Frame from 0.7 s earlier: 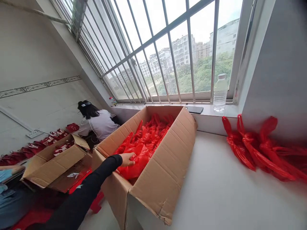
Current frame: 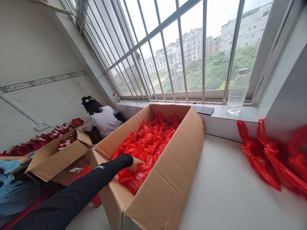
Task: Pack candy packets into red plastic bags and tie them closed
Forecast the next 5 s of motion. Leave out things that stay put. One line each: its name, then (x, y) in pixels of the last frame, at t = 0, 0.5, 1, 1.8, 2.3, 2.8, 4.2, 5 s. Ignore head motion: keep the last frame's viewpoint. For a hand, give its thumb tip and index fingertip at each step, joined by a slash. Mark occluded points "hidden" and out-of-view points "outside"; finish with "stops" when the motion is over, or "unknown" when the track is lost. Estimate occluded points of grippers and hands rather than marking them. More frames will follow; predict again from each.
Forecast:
red plastic bag: (259, 161) (259, 161) (261, 171) (248, 220) outside outside outside outside

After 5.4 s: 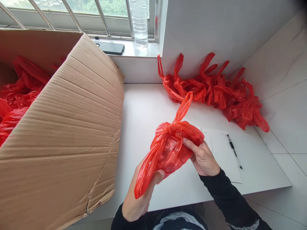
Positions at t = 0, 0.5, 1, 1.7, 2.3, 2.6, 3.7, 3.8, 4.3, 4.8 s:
red plastic bag: (173, 147) (173, 147) (158, 145) (166, 146) (168, 149) (169, 147) (169, 146) (168, 146) (171, 148) (171, 149)
left hand: (167, 171)/(165, 153) (155, 161)/(158, 151) (161, 152)/(154, 141) (166, 151)/(168, 144) (165, 153)/(166, 145) (164, 162)/(169, 161) (154, 157)/(156, 154) (154, 157)/(156, 151) (158, 155)/(162, 153) (162, 162)/(164, 162)
right hand: (183, 138)/(181, 127) (183, 136)/(180, 126) (181, 136)/(179, 129) (180, 153)/(176, 153) (183, 149)/(177, 148) (186, 148)/(178, 146) (183, 158)/(182, 159) (188, 158)/(186, 159) (189, 161)/(188, 160) (179, 170)/(180, 166)

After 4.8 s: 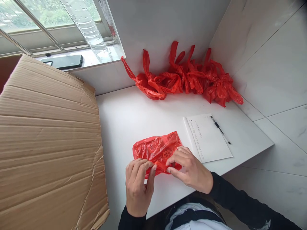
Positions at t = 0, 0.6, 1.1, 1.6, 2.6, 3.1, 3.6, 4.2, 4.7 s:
red plastic bag: (157, 152) (160, 149) (160, 155) (157, 160) (155, 158) (159, 149) (158, 149) (164, 148) (163, 149)
left hand: (151, 167)/(152, 168) (139, 165)/(139, 161) (144, 207)/(156, 227) outside (164, 214)/outside (172, 200)/outside (169, 182)/(166, 209) (161, 166)/(168, 158) (167, 161)/(166, 164)
right hand: (170, 170)/(169, 166) (200, 147)/(201, 147) (174, 163)/(173, 169) (167, 165)/(169, 168) (166, 160)/(165, 156) (175, 136)/(172, 139) unknown

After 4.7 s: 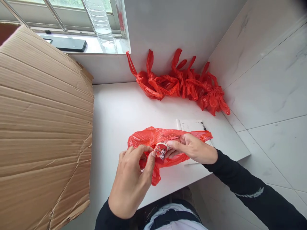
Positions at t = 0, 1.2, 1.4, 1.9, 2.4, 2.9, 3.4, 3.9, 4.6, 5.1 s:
left hand: (157, 155)/(155, 158) (153, 154)/(153, 164) (153, 155)/(153, 165) (152, 155)/(153, 164) (152, 156)/(152, 164) (152, 149)/(152, 160) (147, 151)/(150, 157) (151, 150)/(151, 159) (148, 149)/(154, 156) (143, 149)/(150, 161)
right hand: (166, 144)/(163, 153) (170, 151)/(164, 150) (170, 152)/(168, 153) (169, 151)/(164, 152) (169, 151)/(161, 149) (167, 150)/(165, 155) (167, 148)/(165, 154) (164, 150)/(162, 154) (165, 148)/(163, 153) (166, 144)/(164, 152)

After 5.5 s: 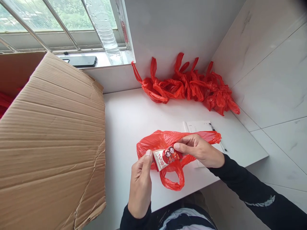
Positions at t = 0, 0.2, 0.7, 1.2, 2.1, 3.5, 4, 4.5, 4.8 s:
red plastic bag: (163, 145) (163, 145) (163, 146) (162, 146) (163, 147) (161, 155) (159, 154) (160, 148) (160, 148)
red and white candy packet: (166, 157) (166, 157) (169, 153) (172, 144) (173, 139) (177, 147) (172, 152) (173, 161) (168, 167)
left hand: (153, 153)/(157, 169) (153, 153)/(157, 169) (161, 161)/(157, 142) (150, 162)/(153, 143) (150, 163)/(153, 165) unknown
right hand: (175, 146)/(174, 155) (175, 147)/(174, 155) (178, 144)/(170, 145) (178, 138)/(173, 140) (180, 134)/(174, 135) (181, 137)/(185, 147) (177, 145)/(179, 153) (183, 149)/(173, 149) (177, 157)/(166, 155)

